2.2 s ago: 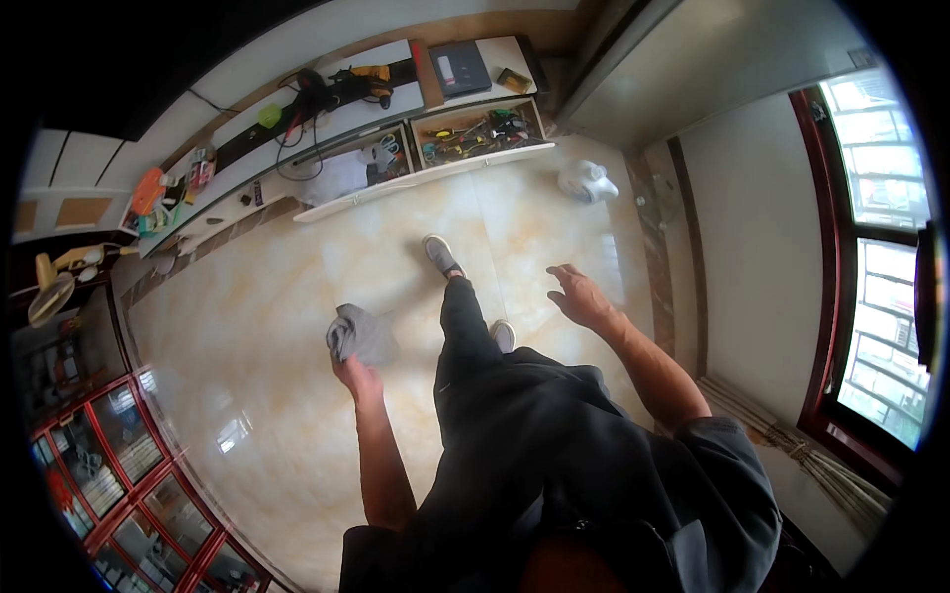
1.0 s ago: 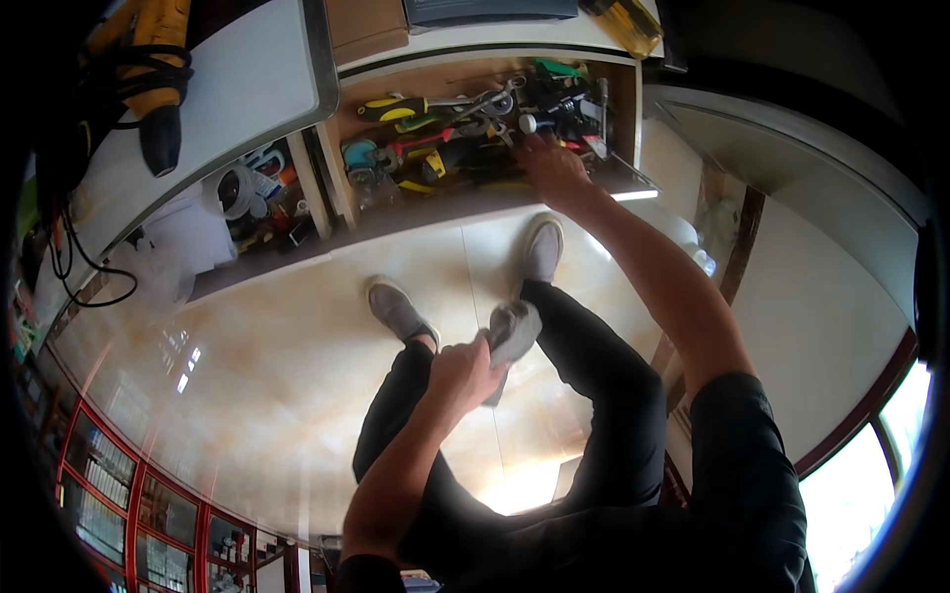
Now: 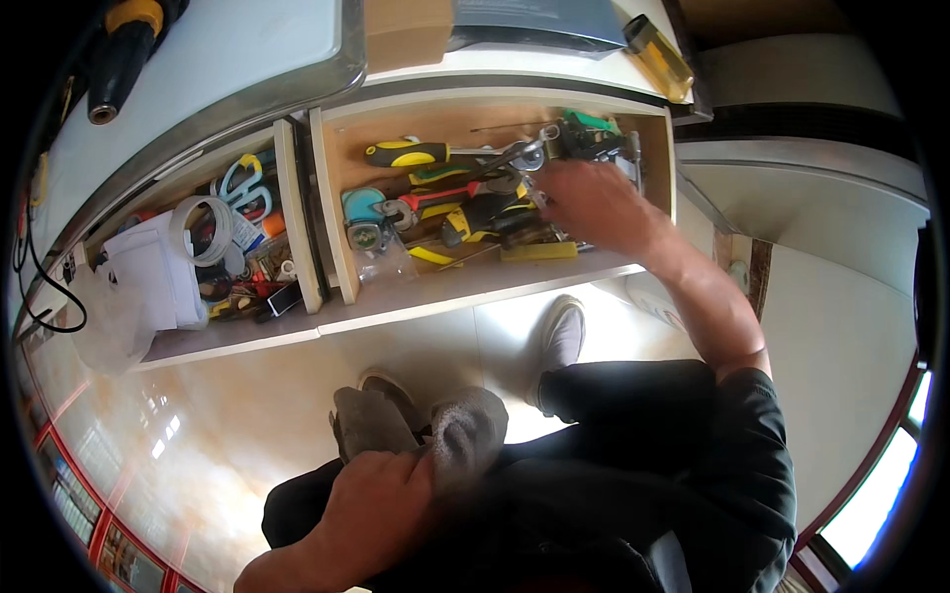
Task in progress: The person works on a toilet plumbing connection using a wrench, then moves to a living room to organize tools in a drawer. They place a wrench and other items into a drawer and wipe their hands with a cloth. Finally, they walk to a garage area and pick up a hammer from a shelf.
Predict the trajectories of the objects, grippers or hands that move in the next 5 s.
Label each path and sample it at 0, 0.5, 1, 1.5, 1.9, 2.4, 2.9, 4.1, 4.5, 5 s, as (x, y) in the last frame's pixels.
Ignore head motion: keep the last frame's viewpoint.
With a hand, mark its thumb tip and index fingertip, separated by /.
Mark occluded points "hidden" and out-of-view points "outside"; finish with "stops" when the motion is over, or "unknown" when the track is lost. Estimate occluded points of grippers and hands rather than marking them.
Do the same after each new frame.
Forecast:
grey cloth: (453, 427) (469, 435) (484, 437) (486, 434) (484, 426) (485, 421) (488, 429) (488, 435) (472, 432) (459, 419)
black and amber screwdriver: (512, 237) (512, 237) (512, 237) (512, 237) (515, 202) (493, 227) (499, 245) (549, 153) (638, 104) (694, 120)
red-handled adjustable wrench: (433, 200) (429, 214) (482, 117) (479, 134) stops
left hand: (444, 500)/(423, 472) (460, 498)/(449, 473) (471, 499)/(461, 469) (471, 498)/(462, 466) (471, 489)/(460, 463) (473, 485)/(458, 459) (476, 495)/(459, 466) (477, 497)/(468, 457) (466, 498)/(452, 467) (447, 484)/(445, 448)
right hand: (554, 212)/(540, 192) (478, 212)/(447, 182) (522, 140)/(504, 100) (568, 226)/(555, 206) (542, 224)/(529, 180) (526, 257)/(493, 219) (539, 273)/(499, 246) (602, 134)/(567, 136) (707, 98)/(683, 86) (740, 121)/(728, 108)

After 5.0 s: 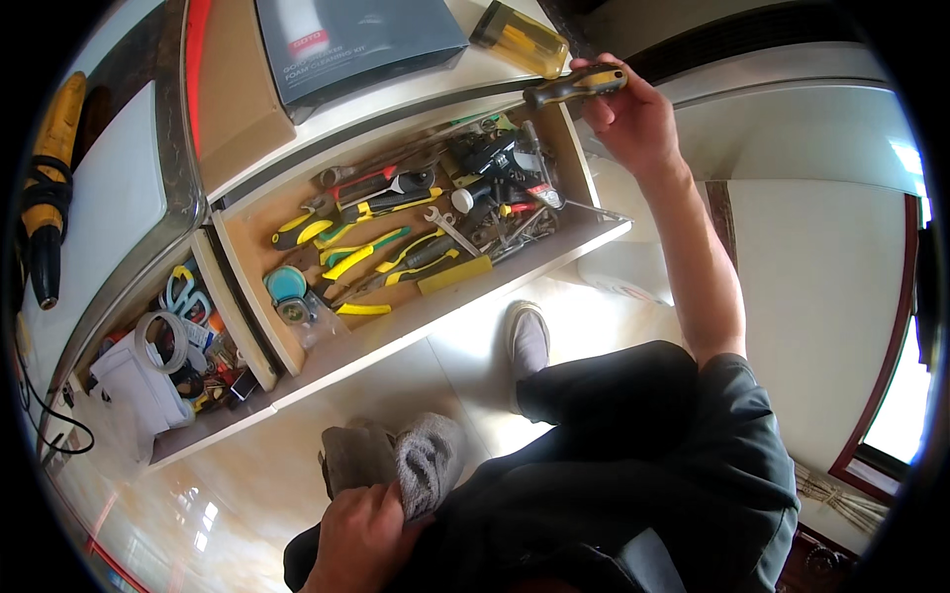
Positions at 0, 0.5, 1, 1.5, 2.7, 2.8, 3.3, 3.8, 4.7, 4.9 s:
grey cloth: (413, 460) (418, 462) (424, 468) (423, 467) (424, 468) (427, 467) (423, 469) (418, 469) (421, 475) (443, 467)
black and amber screwdriver: (573, 86) (446, 271) (433, 280) stops
yellow and black utility knife: (392, 202) (392, 202) (406, 185) (377, 301) (388, 281) stops
Y-shaped steel socket wrench: (597, 211) (597, 211) (597, 211) (597, 211) hidden hidden hidden (592, 208) (511, 180) (480, 203)
left hand: (419, 520)/(405, 489) (436, 526)/(409, 505) (436, 531)/(410, 506) (435, 531)/(412, 499) (440, 533)/(414, 508) (441, 532)/(414, 506) (440, 535)/(412, 510) (427, 523)/(403, 506) (429, 532)/(409, 515) (437, 527)/(422, 499)
right hand: (622, 67)/(600, 59) (472, 232)/(459, 237) (432, 219)/(420, 202) (425, 268)/(401, 262) (507, 181)/(498, 165) (489, 214)/(476, 196) (489, 136)/(487, 117) (541, 179)/(550, 156) (525, 170)/(519, 145) (502, 187)/(493, 169)

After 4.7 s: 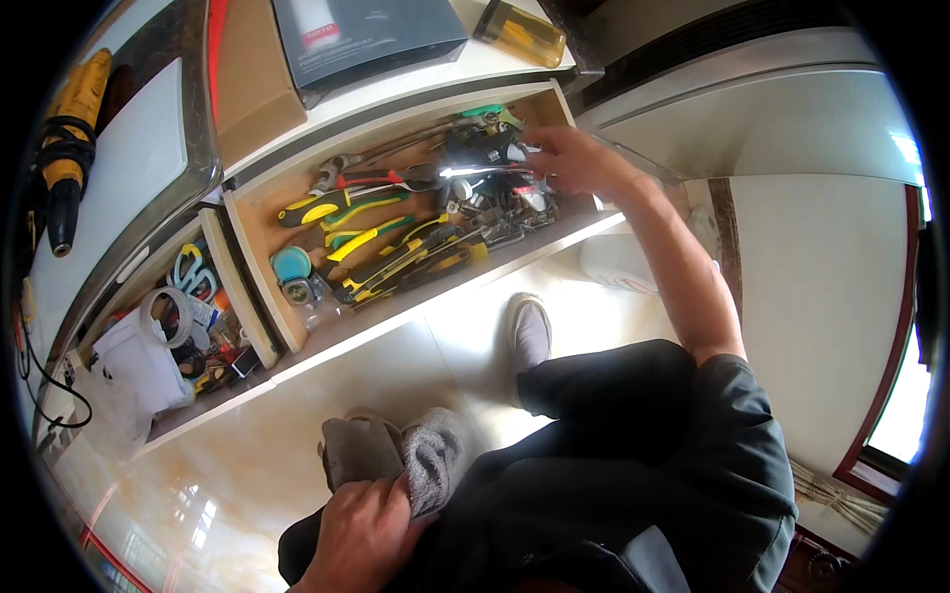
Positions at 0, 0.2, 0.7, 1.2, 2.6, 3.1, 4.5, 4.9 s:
grey cloth: (416, 457) (439, 448) (463, 453) (460, 451) (430, 472) (423, 478) (447, 431) (447, 439)
Y-shaped steel socket wrench: (512, 170) (483, 192) (448, 219) (392, 241) (378, 233) stops
left hand: (421, 515)/(402, 496) (430, 511)/(415, 481) (439, 505)/(444, 465) (439, 507)/(444, 467) (407, 510)/(394, 445) (399, 514)/(399, 449) (297, 286)/(297, 262) (274, 256)/(264, 245)
right hand: (526, 163)/(521, 141) (504, 179)/(496, 163) (469, 230)/(438, 188) (443, 240)/(404, 209) (441, 480)/(393, 465) (444, 484)/(391, 467) (475, 395)/(418, 387) (474, 403)/(414, 395)

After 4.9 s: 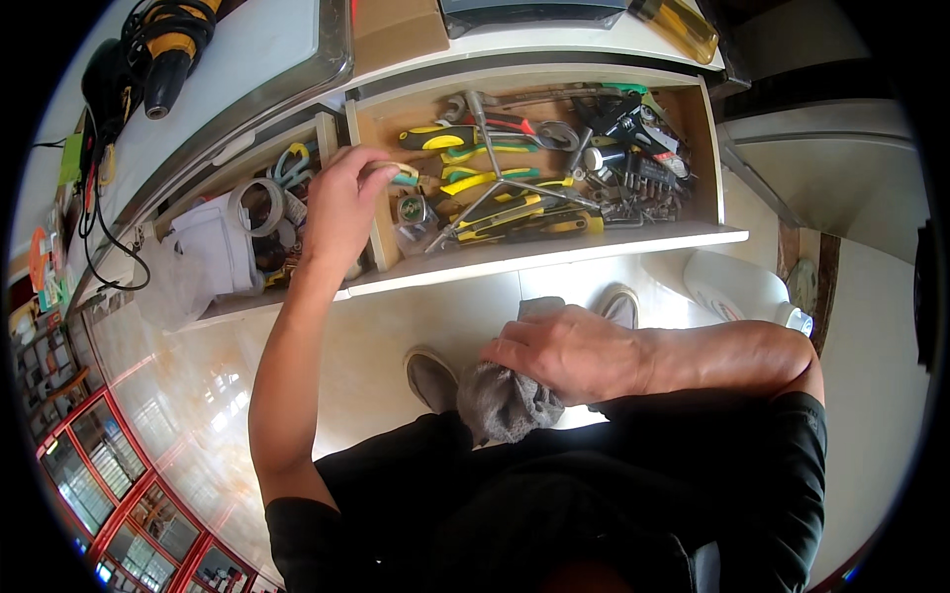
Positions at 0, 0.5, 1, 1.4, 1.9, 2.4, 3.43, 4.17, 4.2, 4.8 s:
grey cloth: (508, 400) (502, 405) (493, 405) (494, 406) (493, 413) (501, 414) (513, 406) (504, 403) (507, 401) (518, 392)
teal round tape spool: (399, 173) (403, 133) (386, 146) stops
black hex key holder: (613, 117) (613, 117) (621, 112) (573, 141) (584, 153) (594, 165) stops
clear tape roll: (258, 208) (258, 208) (258, 208) (258, 208) (258, 208) (256, 204) hidden (189, 271) (188, 273) (146, 353)
stack of white papers: (214, 246) (214, 246) (214, 246) (214, 246) (214, 246) (214, 246) (194, 236) (180, 259) (184, 254) (154, 301)
left hand: (387, 170)/(380, 158) (405, 128)/(405, 104) (607, 146)/(630, 121) (587, 103)/(597, 89) (604, 163)/(628, 140) (269, 234)/(270, 209) (260, 247)/(251, 201) (238, 251)/(222, 205) (237, 249)/(214, 204) (169, 336)/(158, 320)
right hand: (548, 373)/(492, 345) (539, 381)/(495, 353) (531, 393)/(495, 363) (529, 389)/(500, 365) (524, 391)/(500, 375) (535, 401)/(493, 373) (546, 381)/(494, 360) (538, 390)/(478, 364) (540, 388)/(482, 361) (545, 380)/(491, 352)

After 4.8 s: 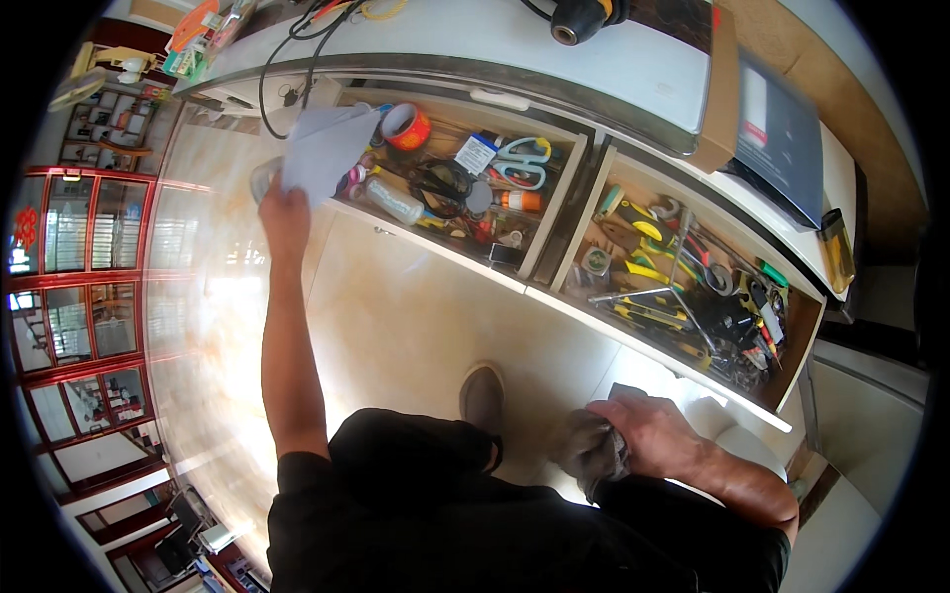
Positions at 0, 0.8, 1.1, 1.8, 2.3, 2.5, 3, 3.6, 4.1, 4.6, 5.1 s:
clear tape roll: (267, 182) (379, 343) stops
stack of white papers: (324, 148) (388, 321) (396, 328) stops
light blue scissors: (520, 163) (520, 163) (520, 163) (520, 163) (520, 163) (514, 163) (477, 224) stops
small blue and white box: (475, 154) (475, 154) (475, 154) (467, 176) (426, 144) hidden hidden hidden hidden hidden hidden
green-handled screwdriver: hidden hidden hidden hidden hidden hidden (508, 164) (523, 195) (429, 129) (481, 161) (481, 161)
left hand: (295, 188)/(293, 166) (398, 354)/(396, 348) (360, 230)/(358, 222) (456, 191)/(475, 156) (433, 144)/(436, 111) (461, 179)/(481, 143) (434, 177)/(445, 171) (505, 199)/(519, 180) (419, 139)/(417, 111) (424, 158)/(427, 131) (451, 221)/(472, 198)

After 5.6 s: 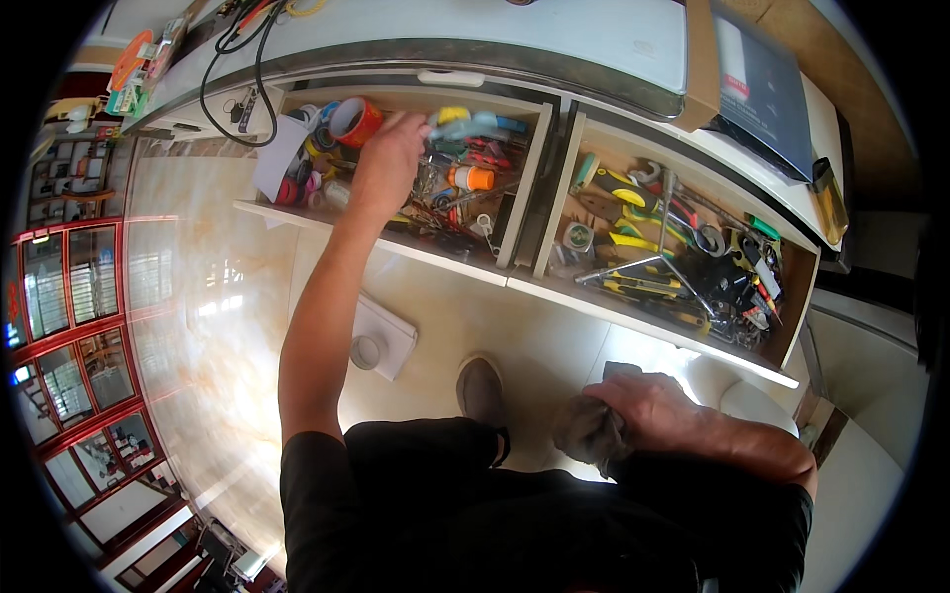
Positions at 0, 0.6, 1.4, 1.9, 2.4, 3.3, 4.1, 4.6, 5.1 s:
grey cloth: (591, 431) (590, 431) (603, 436) (593, 393) (472, 399) (531, 488) (803, 552) (287, 538) (93, 198)
light blue scissors: (469, 126) (496, 142) (496, 142) (496, 142) (496, 142) hidden hidden hidden hidden
left hand: (424, 133)/(428, 128) (440, 227)/(445, 215) (433, 158)/(424, 147) (555, 463)/(624, 335) (496, 378)/(494, 341) (540, 496)/(539, 464) outside/(178, 588) unknown
right hand: (618, 430)/(592, 389) (617, 430)/(594, 393) (621, 429)/(597, 396) (595, 413)/(606, 340) (658, 469)/(653, 401) (577, 511)/(593, 477) (793, 542)/(817, 496) (222, 505)/(312, 477) (83, 212)/(98, 193)

